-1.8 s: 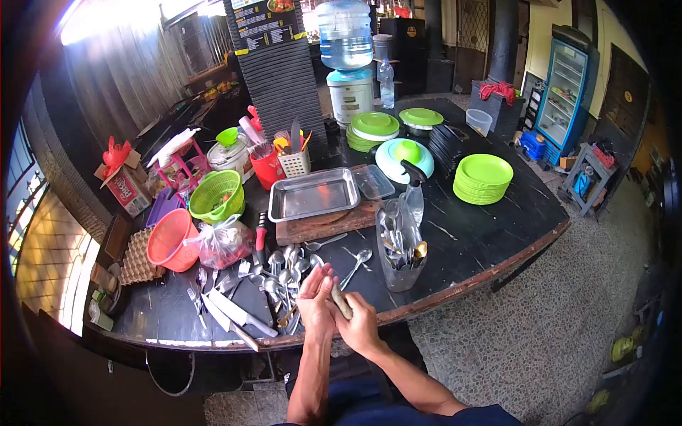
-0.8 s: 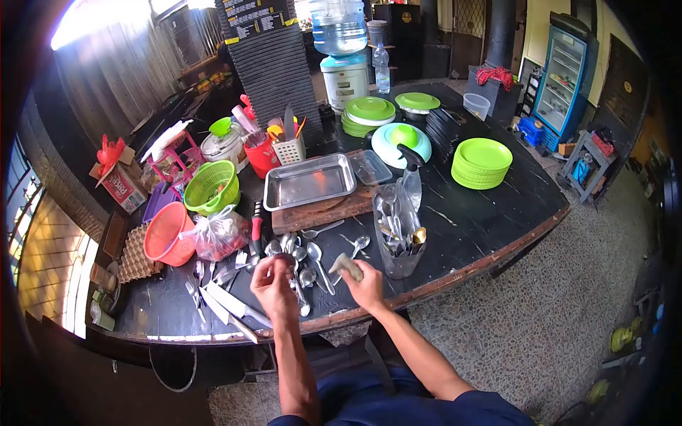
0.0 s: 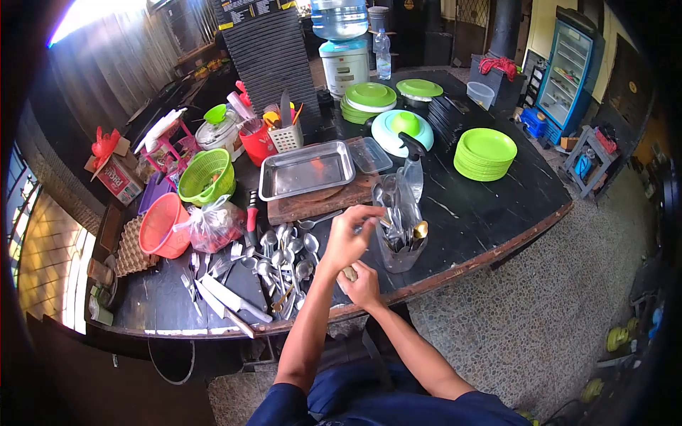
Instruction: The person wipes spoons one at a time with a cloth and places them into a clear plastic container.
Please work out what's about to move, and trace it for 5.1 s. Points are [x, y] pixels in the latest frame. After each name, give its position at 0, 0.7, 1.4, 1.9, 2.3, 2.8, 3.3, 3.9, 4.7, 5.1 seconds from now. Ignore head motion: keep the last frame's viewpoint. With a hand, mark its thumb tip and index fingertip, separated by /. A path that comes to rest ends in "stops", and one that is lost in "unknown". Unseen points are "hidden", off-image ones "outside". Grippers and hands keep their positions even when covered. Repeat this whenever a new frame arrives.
small beige cloth: [350, 274] [345, 271] [320, 238] [350, 260] [341, 251] [343, 265] [326, 279] [334, 251] [353, 257] [341, 269]
metal spoon: [348, 234] [342, 221] [323, 257] [312, 260] [325, 261] [320, 260] [315, 254] [323, 257] stops
left hand: [375, 221]/[382, 210] [348, 224]/[343, 224] [327, 263]/[331, 268] [312, 266]/[318, 277] [326, 269]/[331, 279] [319, 268]/[324, 275] [307, 268]/[317, 258] [326, 267]/[317, 249] [318, 267]/[314, 251] [322, 269]/[315, 268]
right hand: [340, 272]/[345, 266] [342, 272]/[346, 263] [336, 243]/[329, 217] [350, 278]/[334, 259] [355, 257]/[347, 233] [350, 265]/[340, 241] [328, 281]/[318, 261] [342, 256]/[334, 235] [359, 255]/[352, 234] [328, 265]/[329, 259]

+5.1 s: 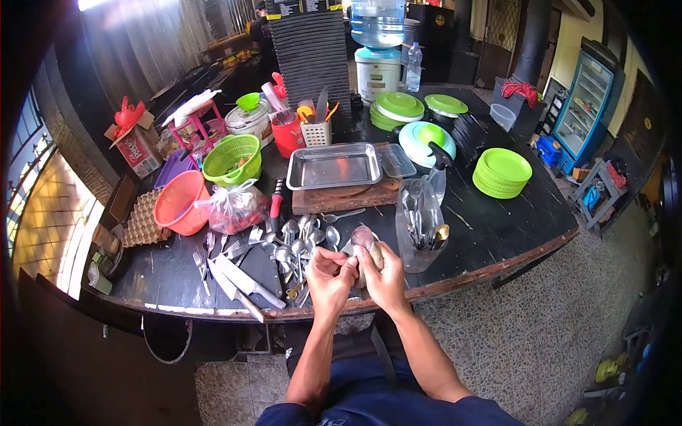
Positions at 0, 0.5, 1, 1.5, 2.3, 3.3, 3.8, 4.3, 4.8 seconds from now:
small beige cloth: [372, 257] [363, 281] [349, 299] [367, 267] [369, 265] [368, 266] [367, 267] [367, 267] [371, 261]
metal spoon: [359, 244] [351, 271] [318, 276] [309, 213] hidden hidden hidden hidden hidden
metal spoon: [334, 240] [334, 240] [334, 240] [334, 240] [334, 240] [321, 218] [234, 363] [227, 365] [297, 243]
left hand: [354, 255]/[347, 253] [347, 251]/[348, 252] [291, 241]/[296, 242] [287, 212]/[286, 200] [379, 208]/[383, 200] [339, 217]/[324, 199] [148, 365]/[177, 327] outside/[137, 337] [314, 232]/[316, 226]
right hand: [361, 251]/[361, 246] [348, 275]/[345, 271] [338, 296]/[340, 291] [364, 261]/[369, 258] [366, 263]/[371, 259] [364, 263]/[370, 261] [364, 263]/[370, 260] [364, 264]/[369, 262] [370, 255]/[373, 255]

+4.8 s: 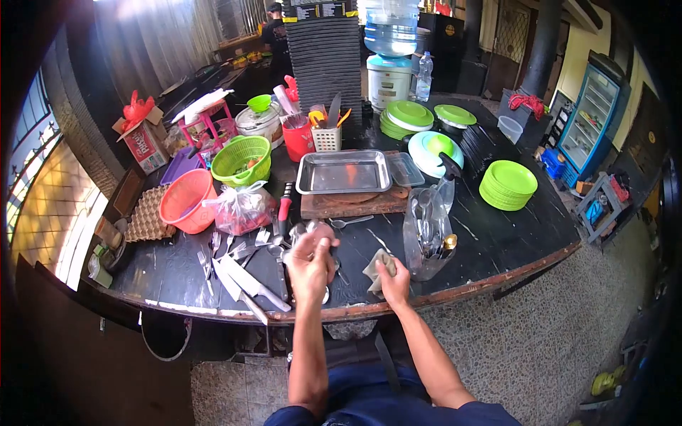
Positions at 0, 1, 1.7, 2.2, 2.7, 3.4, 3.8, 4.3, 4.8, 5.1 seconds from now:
small beige cloth: [378, 267] [371, 243] [368, 264] [357, 283] [362, 297] [370, 270] [357, 294] [359, 255] [369, 248] [352, 275]
metal spoon: [309, 247] [357, 261] [359, 250] [349, 259] [321, 252] [361, 245] [335, 259] [353, 240] [359, 247] [335, 264]
left hand: [327, 237]/[329, 231] [352, 272]/[358, 260] [351, 257]/[334, 251] [348, 257]/[352, 256] [312, 247]/[317, 248] [356, 253]/[349, 239] [334, 252]/[328, 237] [354, 255]/[360, 250] [359, 258]/[358, 247] [334, 253]/[337, 249]
right hand: [378, 262]/[381, 261] [371, 261]/[359, 248] [358, 260]/[355, 260] [344, 282]/[342, 279] [355, 295]/[357, 291] [356, 267]/[356, 261] [346, 295]/[347, 290] [362, 258]/[360, 237] [364, 253]/[364, 239] [343, 279]/[341, 272]

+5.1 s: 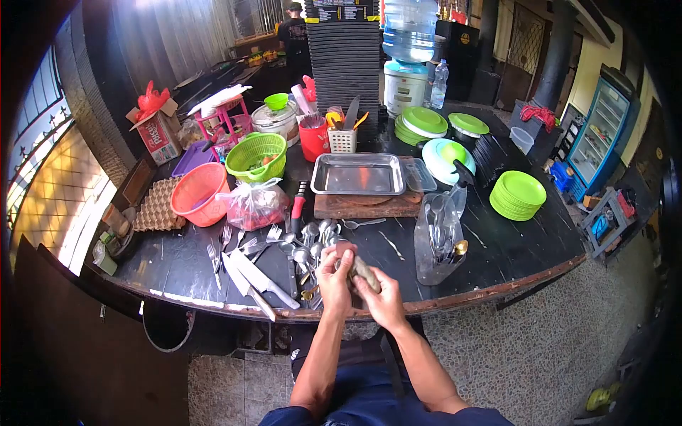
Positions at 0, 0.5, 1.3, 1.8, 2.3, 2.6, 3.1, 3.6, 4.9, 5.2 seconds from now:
small beige cloth: [365, 275] [354, 308] [390, 274] [385, 272] [384, 269] [384, 269] [389, 268] [371, 258] [372, 273] [376, 261]
metal spoon: [348, 263] [317, 267] [446, 216] [461, 243] stops
metal spoon: hidden hidden hidden hidden hidden [330, 231] [355, 258] [354, 266] [355, 261] [359, 264]
left hand: [349, 252]/[353, 249] [301, 245]/[313, 241] [440, 211]/[447, 207] [414, 226]/[419, 215] [331, 256]/[327, 239] [335, 236]/[331, 234] [358, 262]/[355, 253] [360, 269]/[359, 256] [349, 269]/[349, 271] [353, 278]/[355, 269]
right hand: [357, 278]/[355, 271] [350, 314]/[350, 302] [381, 271]/[386, 264] [382, 270]/[386, 263] [381, 269]/[387, 262] [380, 269]/[388, 262] [386, 266]/[391, 261] [374, 267]/[366, 249] [370, 274]/[367, 264] [371, 268]/[366, 248]

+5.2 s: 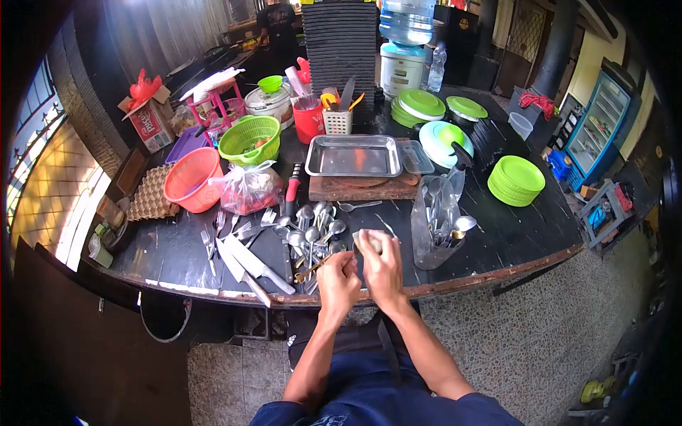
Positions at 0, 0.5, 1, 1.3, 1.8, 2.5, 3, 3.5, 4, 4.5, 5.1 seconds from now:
small beige cloth: [372, 244] [372, 258] [359, 255] [383, 248] [362, 266] [359, 278] [372, 258] [384, 261] [371, 256] [372, 257] [386, 257]
metal spoon: [355, 247] [350, 250] [353, 247] [361, 250] [351, 244] [345, 261] [323, 226] [433, 212] hidden hidden hidden
left hand: [348, 262]/[351, 252] [338, 260]/[342, 254] [346, 260]/[347, 256] [355, 258]/[359, 256] [343, 250]/[329, 246] [338, 244]/[339, 246] [328, 224]/[327, 224] [441, 209]/[439, 204] [348, 210]/[349, 201] [334, 218]/[330, 209] [332, 216]/[331, 207]
right hand: [367, 252]/[362, 231] [375, 258]/[370, 241] [360, 262]/[356, 247] [384, 243]/[381, 228] [351, 262]/[351, 256] [350, 276]/[352, 274] [382, 244]/[374, 244] [382, 250]/[380, 249] [380, 248]/[378, 246] [380, 248]/[378, 246] [401, 243]/[390, 239]

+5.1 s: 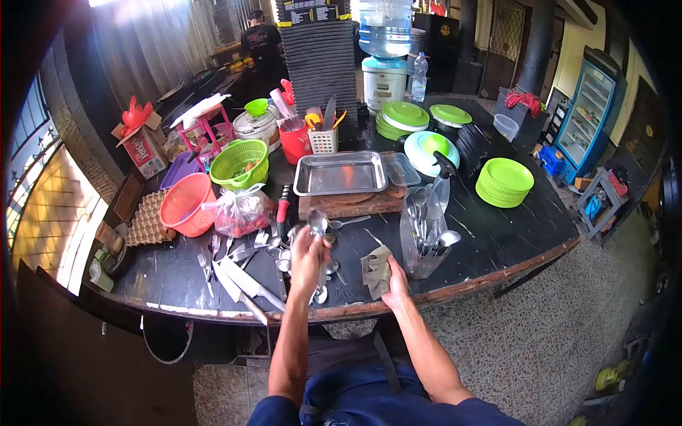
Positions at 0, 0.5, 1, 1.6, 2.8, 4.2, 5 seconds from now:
small beige cloth: [376, 271] [355, 253] [360, 272] [366, 261] [362, 276] [344, 295] [376, 292]
metal spoon: [319, 231] [351, 269] [348, 261] [352, 258] [353, 276] [332, 269] [339, 296]
left hand: [318, 234]/[317, 226] [351, 280]/[346, 263] [348, 281]/[343, 264] [352, 281]/[350, 264] [350, 286]/[347, 263] [318, 258]/[330, 251] [323, 246]/[331, 251]
right hand: [390, 255]/[379, 253] [363, 263]/[358, 241] [368, 284]/[356, 268] [364, 282]/[353, 262] [350, 274]/[345, 271] [341, 298]/[337, 279] [374, 293]/[375, 280]

